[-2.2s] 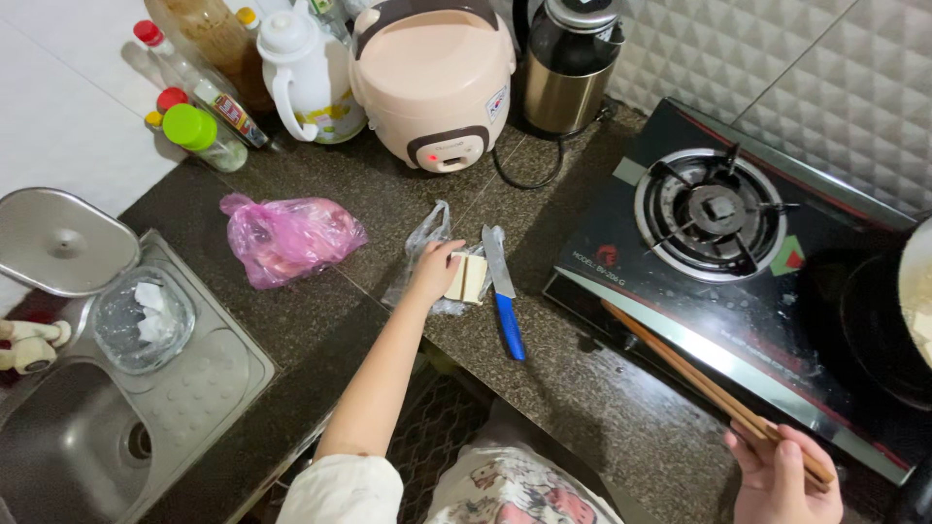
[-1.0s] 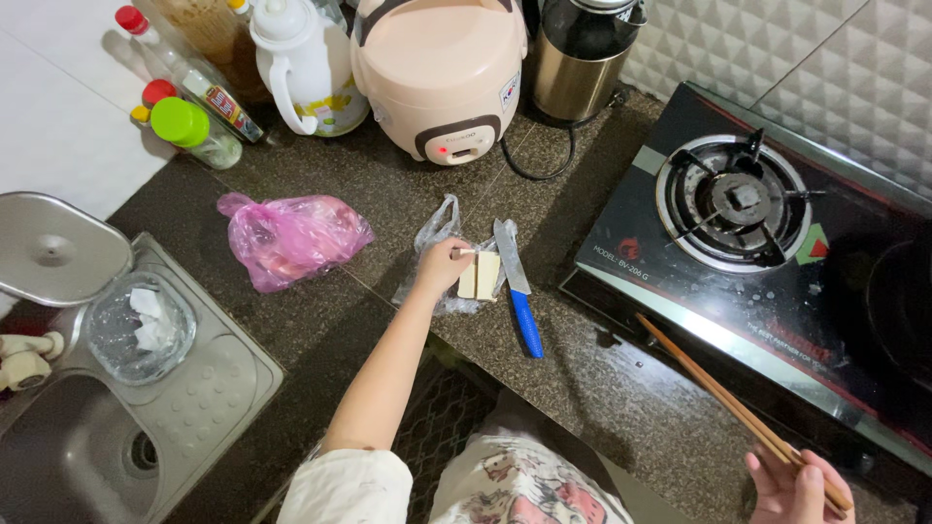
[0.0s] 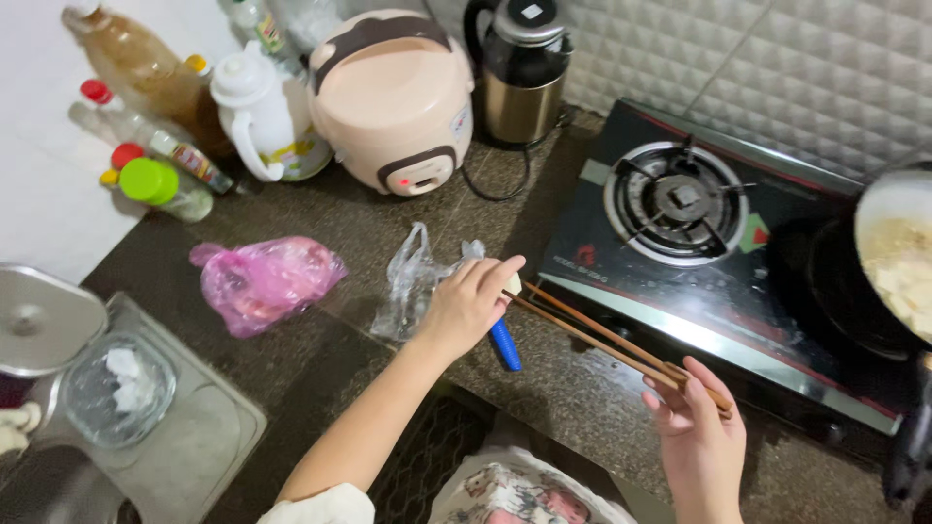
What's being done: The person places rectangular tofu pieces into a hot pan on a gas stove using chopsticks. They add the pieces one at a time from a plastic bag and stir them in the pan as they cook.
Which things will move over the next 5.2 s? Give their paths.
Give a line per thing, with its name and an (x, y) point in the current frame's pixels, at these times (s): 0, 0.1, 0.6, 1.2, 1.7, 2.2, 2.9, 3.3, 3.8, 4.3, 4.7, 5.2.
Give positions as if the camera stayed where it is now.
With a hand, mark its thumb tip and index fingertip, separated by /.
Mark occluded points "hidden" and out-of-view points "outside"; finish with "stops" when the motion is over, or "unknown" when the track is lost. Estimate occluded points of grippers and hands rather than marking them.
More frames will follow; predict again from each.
pair of wooden chopsticks: (622, 346) (656, 357) (754, 374) (884, 411) (857, 389) outside outside (930, 388) outside outside outside outside
white tofu piece: (513, 284) (550, 287) (659, 276) (774, 291) (811, 301) (888, 257) (899, 259) stops
white tofu piece: hidden hidden (636, 271) (749, 285) (808, 296) (681, 256) (677, 267) (799, 303) (876, 276) (881, 292) stops
left hand: (504, 301)/(519, 256) (539, 306)/(564, 264) (677, 298)/(684, 241) (798, 309)/(841, 262) (862, 326)/(905, 271) (717, 255)/(714, 242) (729, 289)/(729, 244) (854, 329)/(902, 270) (836, 319)/(873, 253) (631, 281)/(624, 239) (588, 294)/(580, 258) (530, 293)/(521, 265)
right hand: (696, 382)/(690, 362) (731, 398)/(722, 381) (851, 442)/(830, 427) outside outside outside outside outside outside outside outside outside

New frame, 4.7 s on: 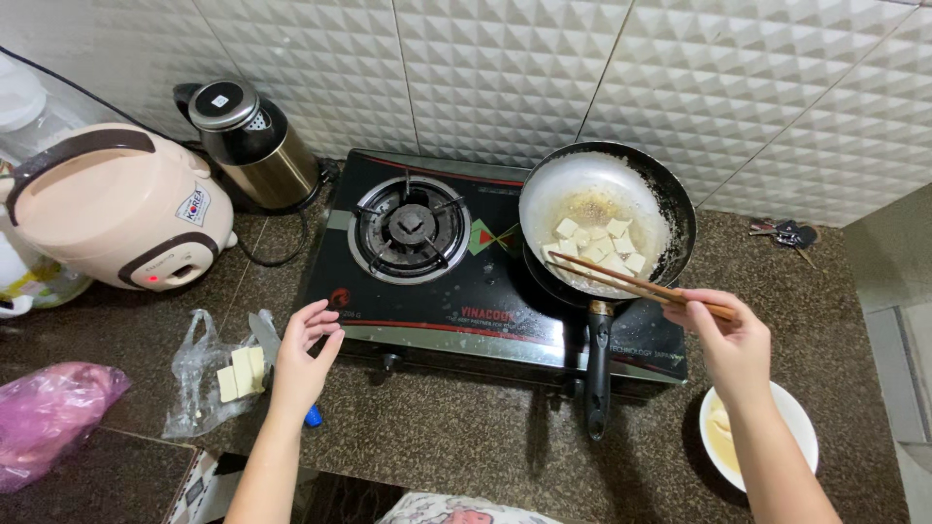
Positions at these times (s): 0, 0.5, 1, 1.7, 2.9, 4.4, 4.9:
pair of wooden chopsticks: (641, 287) (661, 300) (548, 352) (447, 385) (402, 385) (477, 365) (648, 281)
white tofu piece: hidden hidden (237, 372) (244, 375) (200, 373) (352, 336) (554, 236)
white tofu piece: hidden hidden hidden hidden (228, 381) (339, 337) (378, 317)
left hand: (340, 335)/(324, 304) (296, 350)/(282, 325) (216, 391)/(213, 370) (255, 374)/(253, 363) (223, 377)/(201, 366) (347, 349)/(323, 291) (356, 312)/(379, 309)
right hand: (695, 304)/(688, 295) (717, 315)/(711, 309) (611, 383)/(606, 385) (494, 400)/(488, 397) (454, 399)/(449, 390) (551, 400)/(543, 394) (717, 313)/(711, 303)

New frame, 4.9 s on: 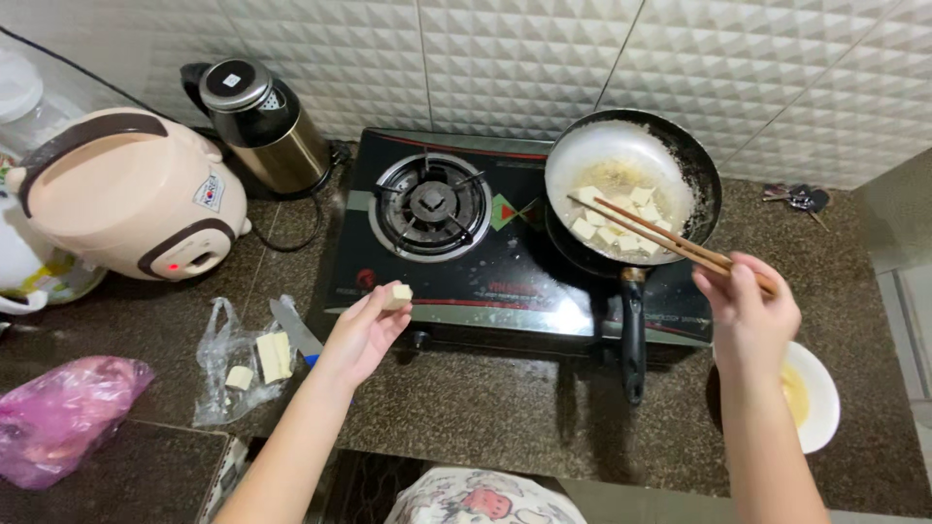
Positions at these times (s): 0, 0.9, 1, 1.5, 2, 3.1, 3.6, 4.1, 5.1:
pair of wooden chopsticks: (670, 243) (687, 245) (673, 278) (626, 306) (664, 217) (668, 206) (528, 301) (454, 341) (408, 362)
white tofu piece: (398, 295) (412, 288) (445, 286) (514, 283) (590, 183) stops
white tofu piece: (239, 377) (239, 377) (239, 377) (239, 377) (239, 377) (239, 377) (239, 377) (242, 374) (216, 378)
left hand: (376, 290)/(398, 287) (423, 303)/(396, 255) (451, 303)/(427, 249) (518, 311)/(509, 248) (426, 315)/(404, 271) (299, 354)/(280, 333) (254, 398)/(234, 368) (267, 380)/(254, 357) (268, 383)/(251, 357)
right hand: (741, 270)/(734, 261) (766, 262)/(757, 256) (761, 287)/(750, 279) (716, 315)/(703, 310) (708, 237)/(701, 229) (713, 227)/(706, 219) (583, 321)/(578, 318) (502, 353)/(496, 349) (473, 361)/(466, 352)

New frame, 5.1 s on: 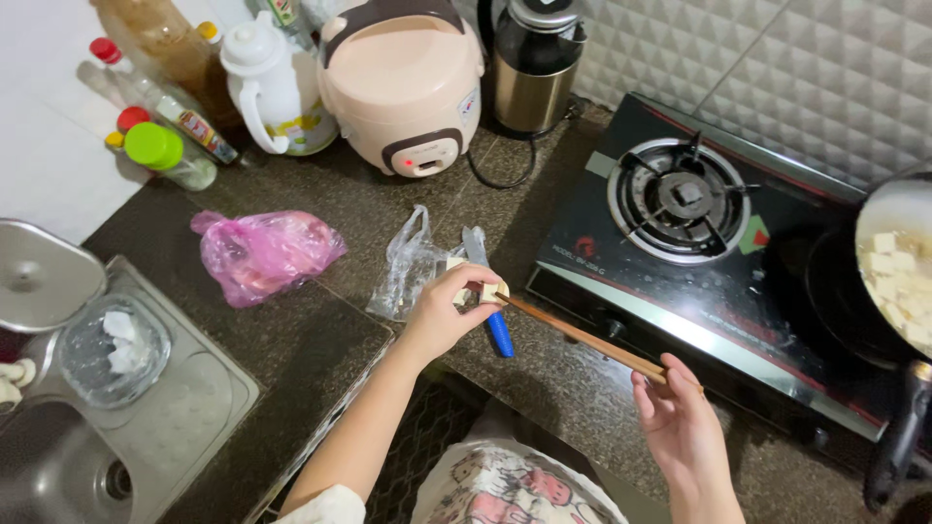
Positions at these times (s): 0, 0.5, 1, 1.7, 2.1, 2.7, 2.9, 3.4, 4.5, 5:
pair of wooden chopsticks: (594, 342) (613, 350) (792, 380) outside outside (931, 420) (918, 413) outside outside (788, 337)
white tofu piece: (501, 293) (561, 296) (751, 284) outside outside outside outside outside hidden hidden
white tofu piece: (488, 293) (539, 290) (600, 262) (637, 310) (661, 307) (843, 303) (834, 311) (840, 263) hidden hidden
left hand: (497, 310)/(495, 280) (546, 312)/(541, 272) (605, 278)/(601, 246) (636, 316)/(637, 292) (665, 315)/(659, 280) (807, 311)/(893, 265) (836, 319)/outside (843, 311)/outside (531, 288)/(525, 251) (438, 290)/(430, 269)
right hand: (676, 371)/(663, 359) (696, 394)/(679, 386) (876, 452)/(864, 442) outside outside outside outside outside outside (863, 394)/(855, 389)

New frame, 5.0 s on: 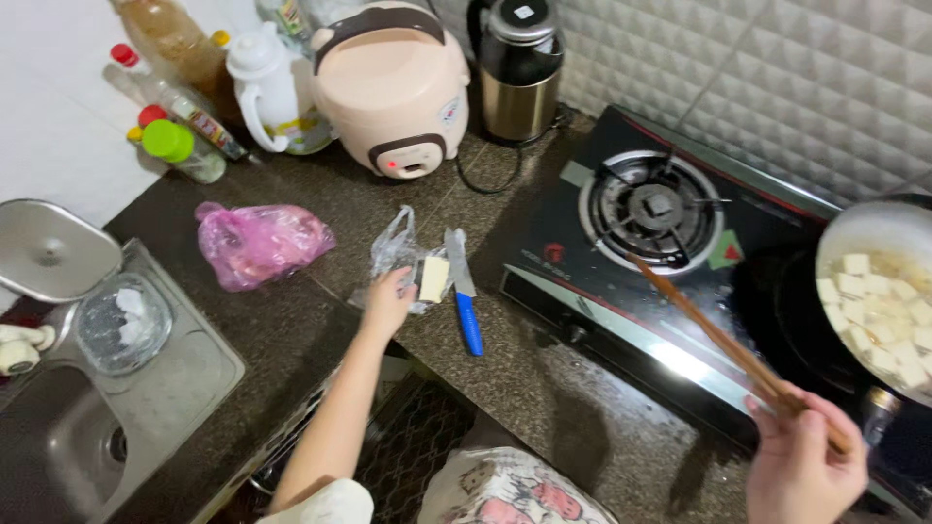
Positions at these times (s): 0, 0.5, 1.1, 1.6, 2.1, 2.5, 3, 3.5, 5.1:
pair of wooden chopsticks: (743, 355) (664, 370) (645, 372) (626, 367) (610, 359) (597, 358) (605, 366) (613, 373) (805, 353)
white tofu piece: (435, 268) (444, 273) (444, 268) (445, 260) (453, 268) (488, 289) (502, 309) (508, 327) hidden
white tofu piece: hidden hidden hidden hidden hidden (480, 281) (495, 300) (509, 310) (685, 99)
left hand: (413, 287)/(408, 267) (446, 273)/(439, 261) (440, 268)/(436, 258) (438, 258)/(437, 244) (438, 265)/(449, 257) (480, 286)/(488, 259) (498, 307)/(510, 288) (501, 324)/(532, 287) (673, 92)/(688, 68)
right hand: (812, 418)/(804, 413) (725, 419)/(713, 411) (705, 424)/(697, 413) (686, 415)/(680, 401) (669, 403)/(663, 389) (664, 400)/(659, 382) (675, 407)/(666, 391) (685, 411)/(673, 399) (837, 372)/(822, 366)

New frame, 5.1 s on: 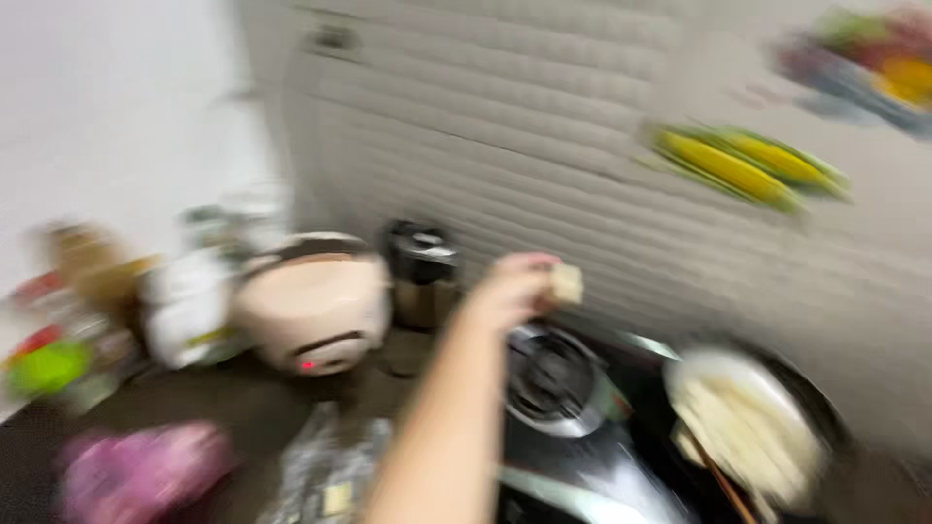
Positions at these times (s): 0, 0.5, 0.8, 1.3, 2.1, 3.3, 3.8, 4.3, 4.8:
pair of wooden chopsticks: (724, 485) outside (887, 512) (901, 519) outside outside (873, 484) (886, 497) (901, 508)
white tofu piece: hidden (810, 438) (807, 438) (797, 444) (796, 453) (796, 453) hidden hidden hidden
white tofu piece: (566, 284) (484, 426) (516, 455) (520, 447) (586, 453) (692, 459) (807, 415) (798, 432) (798, 432)
white tofu piece: hidden (481, 431) (511, 461) (522, 463) (597, 472) (603, 457) (543, 463) (534, 465) (566, 454)
left hand: (557, 280)/(563, 264) (489, 411)/(497, 404) (512, 444)/(522, 439) (515, 449)/(519, 438) (596, 466)/(591, 419) (596, 442)/(597, 417) (535, 458)/(548, 454) (524, 467)/(532, 455) (558, 458)/(557, 439)
right hand: (753, 499)/(741, 496) outside outside outside outside outside outside/(923, 519) outside/(925, 519) outside

